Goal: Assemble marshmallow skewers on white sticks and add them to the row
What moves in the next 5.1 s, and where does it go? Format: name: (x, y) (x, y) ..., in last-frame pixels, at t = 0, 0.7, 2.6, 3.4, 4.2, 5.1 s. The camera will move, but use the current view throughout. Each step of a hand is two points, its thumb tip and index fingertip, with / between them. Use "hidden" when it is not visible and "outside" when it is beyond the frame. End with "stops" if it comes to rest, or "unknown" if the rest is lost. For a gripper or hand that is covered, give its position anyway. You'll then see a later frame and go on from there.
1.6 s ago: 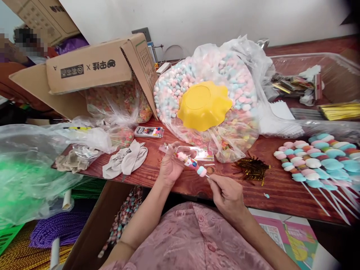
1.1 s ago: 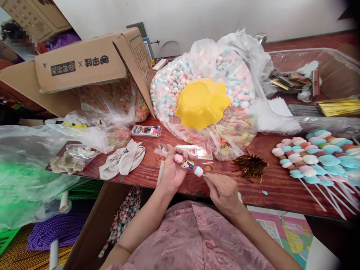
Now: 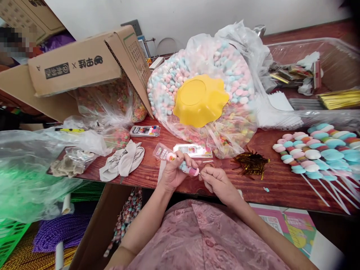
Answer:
pastel marshmallow skewer: (183, 165) (175, 155) (184, 181) (190, 194) (193, 177) (187, 173)
clear printed candy wrapper: (173, 158) (172, 153) (184, 181) (189, 195) hidden hidden
left hand: (181, 157)/(181, 164) (196, 160)/(191, 165) (192, 165)/(193, 171) (205, 187)/(203, 195) (198, 174)/(201, 180) (193, 172)/(195, 175)
right hand: (199, 171)/(201, 182) (194, 173)/(200, 184) (200, 169)/(187, 163) (214, 187)/(208, 187) (224, 177)/(221, 180) (231, 169)/(226, 171)

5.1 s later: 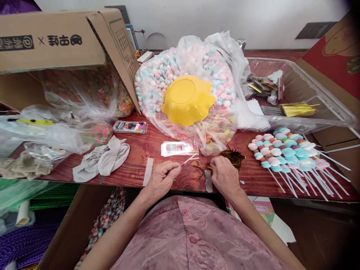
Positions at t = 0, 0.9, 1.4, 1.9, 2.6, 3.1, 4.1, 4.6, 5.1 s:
pastel marshmallow skewer: (175, 170) (182, 182) (186, 185) (190, 175) (190, 173) (171, 194) (174, 190) (176, 188) hidden
clear printed candy wrapper: hidden (179, 185) (184, 188) (188, 179) (178, 188) (169, 195) (173, 193) (175, 191) hidden
gold twist tie: hidden hidden (199, 171) (189, 163) (192, 162) (192, 186) (185, 166) (182, 157) hidden
left hand: (181, 168)/(182, 172) (194, 168)/(192, 171) (198, 174)/(198, 176) (197, 168)/(196, 175) (197, 168)/(193, 179) (188, 198)/(189, 193) (184, 179)/(181, 185) (186, 161)/(185, 151) (130, 197)/(130, 186)
right hand: (214, 165)/(211, 167) (212, 162)/(208, 164) (202, 175)/(200, 174) (201, 170)/(191, 166) (198, 171)/(195, 173) (204, 192)/(187, 196) (192, 166)/(189, 171) (184, 162)/(184, 169) (173, 176)/(171, 180)

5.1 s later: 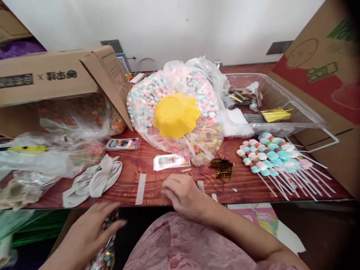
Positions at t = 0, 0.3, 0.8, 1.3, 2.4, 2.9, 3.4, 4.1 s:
pastel marshmallow skewer: hidden hidden hidden hidden (195, 175) (193, 173) (184, 172) (176, 180)
clear printed candy wrapper: hidden hidden (175, 159) (176, 164) (175, 166) (176, 167) (176, 170) (175, 180)
left hand: (124, 218)/(125, 205) (174, 166)/(176, 167) (172, 165)/(174, 165) (172, 167)/(171, 170) (172, 168)/(171, 172) (172, 170)/(172, 173) (173, 172)/(175, 164) (181, 185)/(176, 180)
right hand: (164, 192)/(163, 196) (254, 158)/(252, 157) (284, 164)/(283, 175) unknown

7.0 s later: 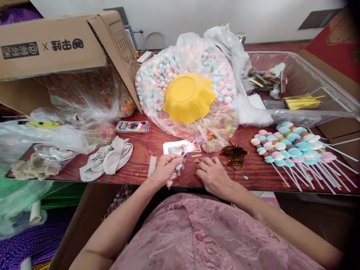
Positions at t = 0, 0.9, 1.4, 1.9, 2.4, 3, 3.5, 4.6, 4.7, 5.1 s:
pastel marshmallow skewer: (176, 171) (191, 166) (189, 164) (191, 168) (191, 178) (182, 204) (187, 183) (193, 173) (192, 169) (162, 198)
clear printed candy wrapper: (175, 173) (188, 169) (188, 167) (189, 171) (189, 181) (180, 204) (186, 182) (192, 177) (192, 170) (161, 198)
gold twist tie: hidden (203, 159) (209, 153) (198, 159) (199, 162) (198, 195) (195, 197) (198, 160) (198, 163) (174, 195)
left hand: (186, 158)/(183, 167) (200, 157)/(196, 164) (198, 152)/(197, 160) (199, 157)/(196, 165) (206, 166)/(201, 174) (204, 211)/(196, 212) (192, 190)/(186, 186) (198, 172)/(200, 160) (193, 172)/(199, 164) (154, 197)/(167, 194)
right hand: (202, 172)/(200, 175) (202, 159)/(195, 151) (214, 154)/(207, 153) (201, 161)/(196, 153) (204, 170)/(204, 173) (206, 202)/(197, 204) (201, 191)/(201, 196) (200, 160)/(202, 166) (198, 163)/(202, 168) (181, 193)/(183, 194)

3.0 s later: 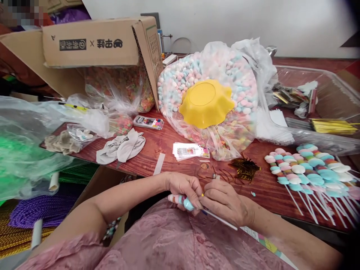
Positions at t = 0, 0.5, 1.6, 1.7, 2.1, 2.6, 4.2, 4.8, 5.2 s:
pastel marshmallow skewer: (185, 202) (192, 185) (200, 176) (199, 171) (166, 193) hidden hidden hidden hidden
clear printed candy wrapper: (183, 202) (192, 183) (198, 179) (199, 173) (165, 193) hidden hidden hidden hidden
gold twist tie: (202, 197) (197, 199) (207, 164) (206, 167) (177, 193) hidden hidden hidden hidden
pastel marshmallow skewer: hidden hidden hidden hidden hidden hidden (289, 189) (269, 180) (259, 175)
left hand: (207, 214)/(198, 213) (197, 191)/(192, 187) (205, 175)/(209, 165) (200, 175)/(207, 169) (158, 190)/(170, 191) (177, 170)/(176, 169) (191, 154)/(191, 158) (190, 154)/(190, 157) (193, 156)/(193, 157)
right hand: (209, 207)/(199, 206) (205, 195)/(203, 200) (209, 164)/(209, 171) (206, 167)/(209, 173) (185, 192)/(186, 194) (192, 191)/(192, 196) (325, 201)/(316, 206) unknown

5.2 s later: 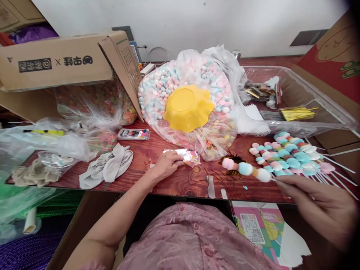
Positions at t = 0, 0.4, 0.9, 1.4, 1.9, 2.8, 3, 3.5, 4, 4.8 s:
pastel marshmallow skewer: (246, 170) (197, 146) (190, 144) (183, 151) (214, 156) (209, 174) (208, 177) (200, 178) (196, 182) (198, 180)
clear printed candy wrapper: (185, 157) (183, 154) (182, 156) (182, 163) (184, 161) (184, 168) (184, 172) (188, 176) (189, 183) (190, 185)
left hand: (184, 162)/(184, 163) (184, 158)/(184, 162) (185, 163)/(185, 166) (185, 170)/(188, 169) (183, 169)/(184, 170) (185, 171)/(181, 174) (187, 174)/(182, 176) (193, 181)/(193, 174) (202, 193)/(194, 182) (197, 194)/(201, 177)
right hand: (274, 184)/(272, 181) (194, 163)/(196, 160) (190, 162)/(192, 164) (188, 167)/(187, 168) (226, 172)/(221, 169) (233, 185)/(226, 182) (234, 184)/(227, 184) (224, 184)/(218, 183) (222, 180)/(219, 188) (227, 178)/(225, 185)

